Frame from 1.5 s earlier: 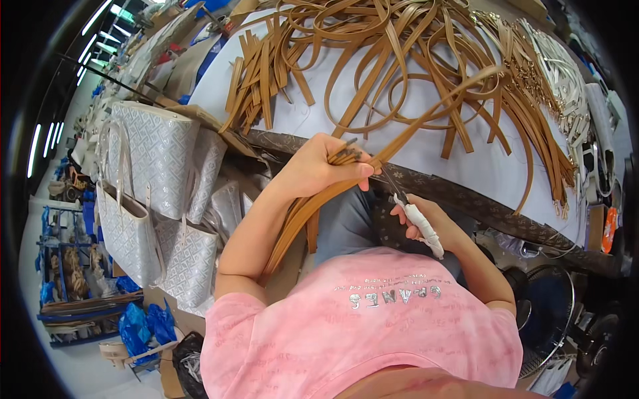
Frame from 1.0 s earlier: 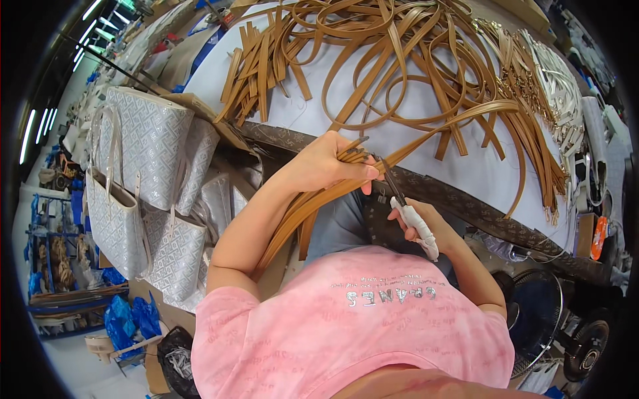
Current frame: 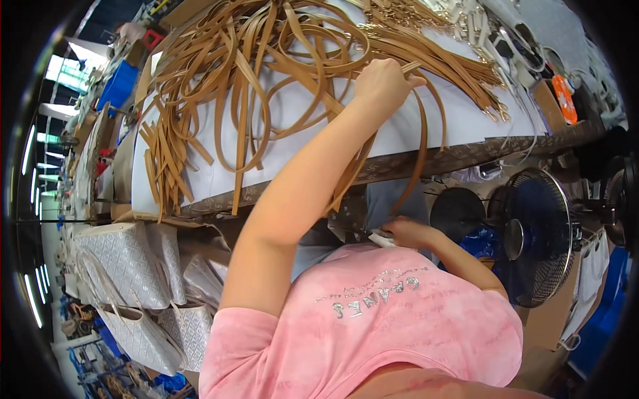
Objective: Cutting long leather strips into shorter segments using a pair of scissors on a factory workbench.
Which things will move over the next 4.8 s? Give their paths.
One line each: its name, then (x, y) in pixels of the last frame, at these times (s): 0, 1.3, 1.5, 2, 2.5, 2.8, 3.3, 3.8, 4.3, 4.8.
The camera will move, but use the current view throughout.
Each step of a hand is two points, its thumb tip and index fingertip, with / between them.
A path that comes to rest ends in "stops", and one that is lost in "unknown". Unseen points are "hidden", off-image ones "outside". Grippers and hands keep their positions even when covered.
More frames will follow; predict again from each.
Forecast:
scissors with white wrapped handles: (377, 238) (350, 212) (348, 209) (364, 214) (365, 213) (343, 200) (332, 206) (332, 201) (335, 207) (312, 227)
bunch of tan leather strips: (359, 155) (272, 237) (273, 234) (147, 210) (173, 141) (149, 168) hidden hidden hidden hidden
bunch of tan leather strips: hidden hidden hidden hidden hidden hidden (264, 205) (260, 209) (263, 191) (249, 294)
long tan leather strip: (423, 125) (307, 160) (305, 155) (326, 161) stops
left hand: (421, 86)/(395, 82) (295, 197)/(294, 200) (296, 194)/(295, 197) (115, 131)/(122, 130) (166, 80)/(156, 82) (270, 110)/(273, 119) (262, 207)/(279, 209) (261, 208)/(278, 214) (236, 161)/(229, 158) (245, 231)/(256, 230)
right hand: (383, 241)/(383, 232) (347, 223)/(347, 225) (347, 220)/(351, 222) (359, 224)/(363, 226) (358, 223)/(362, 225) (337, 208)/(343, 222) (331, 219)/(330, 221) (340, 221)/(342, 210) (337, 223)/(337, 221) (318, 240)/(315, 241)

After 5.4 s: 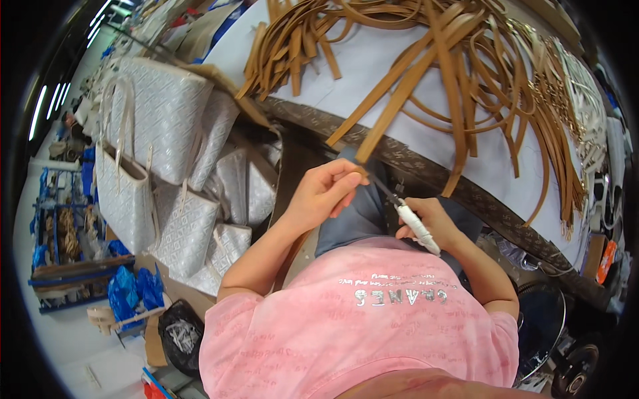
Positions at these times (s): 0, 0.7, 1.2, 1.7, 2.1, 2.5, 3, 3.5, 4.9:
scissors with white wrapped handles: (402, 209) (448, 217) (404, 198) (409, 198) (426, 203) (444, 210) (427, 214) (416, 207) (413, 198)
bunch of tan leather strips: (305, 237) (372, 106) (320, 207) (320, 209) (322, 168) (328, 80) (331, 200) (328, 212) (335, 181)
left hand: (359, 175)/(366, 183) (426, 67)/(425, 64) (349, 172)/(359, 171) (349, 176)/(358, 177) (358, 123)/(357, 128) (404, 54)/(395, 51) (371, 162)/(380, 163) (375, 183)/(380, 189) (358, 157)/(364, 160)
right hand: (399, 225)/(402, 224) (441, 221)/(434, 227) (402, 219)/(396, 212) (408, 212)/(409, 216) (418, 219)/(418, 224) (435, 221)/(429, 229) (424, 228)/(418, 228) (414, 226)/(412, 223) (411, 216)/(404, 212)

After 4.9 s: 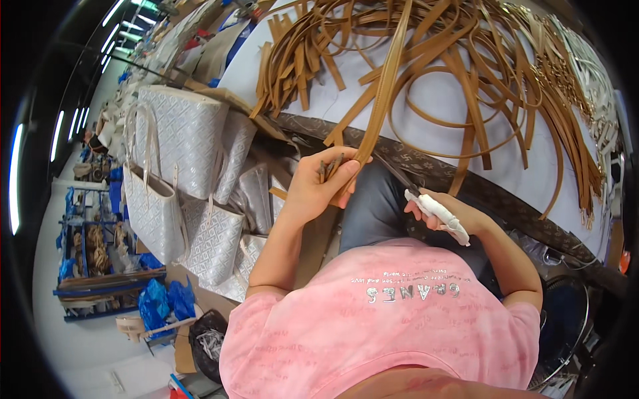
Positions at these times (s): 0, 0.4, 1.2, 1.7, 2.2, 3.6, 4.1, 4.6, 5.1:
scissors with white wrapped handles: (420, 199) (408, 192) (410, 197) (427, 204) (449, 189) (426, 218) (436, 226) (463, 218) (461, 205)
bunch of tan leather strips: (339, 188) (330, 187) (334, 187) (287, 39) (337, 134) (335, 229) (347, 188) (353, 140) (377, 180)
left hand: (358, 163)/(365, 166) (348, 162)/(355, 170) (355, 165)/(361, 172) outside (380, 98)/(382, 94) (382, 185)/(383, 190) (392, 146)/(389, 135) (414, 127)/(413, 117) (448, 160)/(444, 153)
right hand: (418, 216)/(413, 213) (408, 213)/(410, 209) (413, 213)/(410, 213) (422, 217)/(421, 222) (441, 210)/(432, 206) (423, 234)/(423, 237) (434, 245)/(437, 238) (457, 222)/(447, 221) (451, 214)/(444, 211)

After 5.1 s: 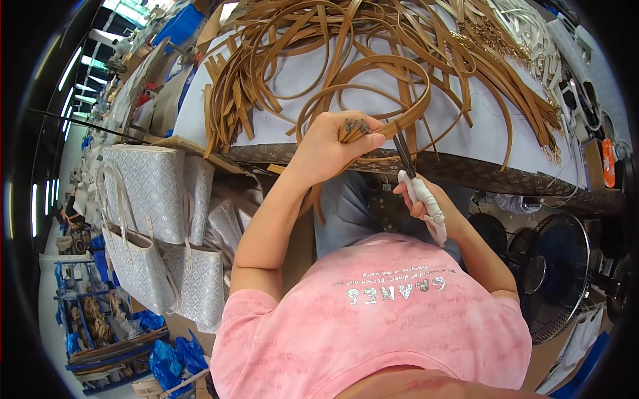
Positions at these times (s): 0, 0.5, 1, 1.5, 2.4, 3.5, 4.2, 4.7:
scissors with white wrapped handles: (414, 182) (414, 178) (408, 170) (373, 158) (384, 180) (418, 202) (417, 225) (439, 226)
bunch of tan leather strips: (321, 180) (322, 181) (321, 192) (281, 212) (283, 206) (313, 122) (244, 80) (230, 103)
left hand: (382, 141)/(378, 137) (378, 140)/(374, 138) (379, 173)/(378, 160) (268, 154)/(279, 151) (331, 152)/(335, 156) (334, 48)/(333, 44) (255, 15)/(250, 7) (354, 165)/(360, 157)
right hand: (407, 192)/(401, 193) (408, 189)/(407, 194) (398, 198)/(402, 195) (353, 203)/(357, 185) (380, 208)/(379, 190) (415, 209)/(417, 214) (417, 235)/(418, 229) (430, 229)/(426, 227)

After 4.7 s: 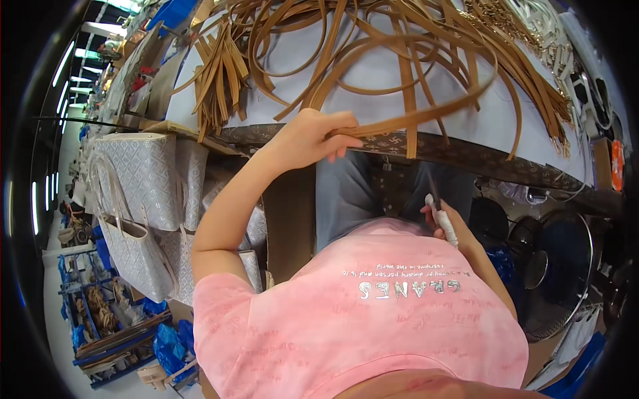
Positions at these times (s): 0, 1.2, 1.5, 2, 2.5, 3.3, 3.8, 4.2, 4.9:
scissors with white wrapped handles: (439, 212) (430, 209) (423, 180) (378, 168) (384, 181) (406, 183) (503, 95) (411, 178) (399, 189)
bunch of tan leather strips: (374, 128) (393, 166) (344, 179) (349, 144) (330, 152) (321, 52) (334, 61) (325, 183) (318, 194)
left hand: (350, 147)/(356, 138) (397, 175)/(400, 182) (345, 208)/(374, 208) (361, 115)/(367, 110) (330, 150)/(342, 150) (347, 49)/(332, 54) (357, 6)/(345, 8) (357, 128)/(364, 127) (339, 161)/(346, 160)
right hand: (430, 216)/(426, 213) (422, 228)/(424, 221) (406, 210)/(408, 202) (356, 196)/(356, 173) (387, 208)/(382, 196) (402, 187)/(400, 197) (484, 110)/(491, 109) (380, 198)/(387, 172) (394, 219)/(398, 203)

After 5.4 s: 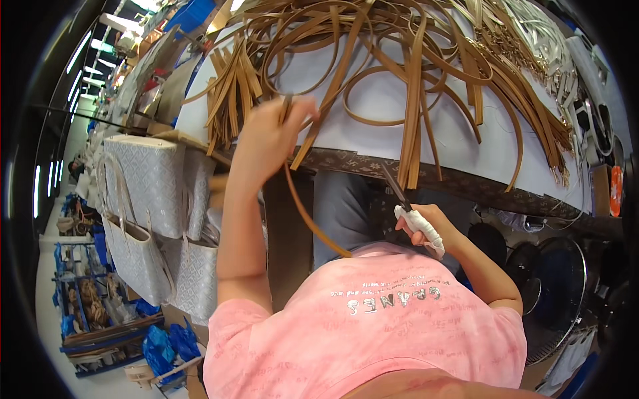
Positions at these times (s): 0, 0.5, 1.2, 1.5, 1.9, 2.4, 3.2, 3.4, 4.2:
scissors with white wrapped handles: (409, 212) (439, 195) (375, 208) (373, 213) (372, 211) (379, 211) (414, 193) (380, 200) (403, 193)
bunch of tan leather strips: (287, 165) (337, 108) (270, 238) (276, 242) (277, 246) (279, 238) (298, 191) (285, 234) (273, 225)
left hand: (312, 103)/(313, 120) (397, 56)/(382, 59) (308, 186)/(296, 181) (316, 197)/(304, 188) (320, 197)/(307, 191) (321, 189)/(311, 184) (333, 137)/(339, 135) (319, 182)/(328, 179) (282, 172)/(286, 173)
right hand: (401, 233)/(405, 227) (427, 219)/(422, 209) (373, 235)/(374, 220) (372, 239)/(372, 227) (367, 241)/(378, 225) (382, 235)/(385, 227) (407, 208)/(400, 206) (380, 220)/(373, 213) (392, 210)/(397, 209)

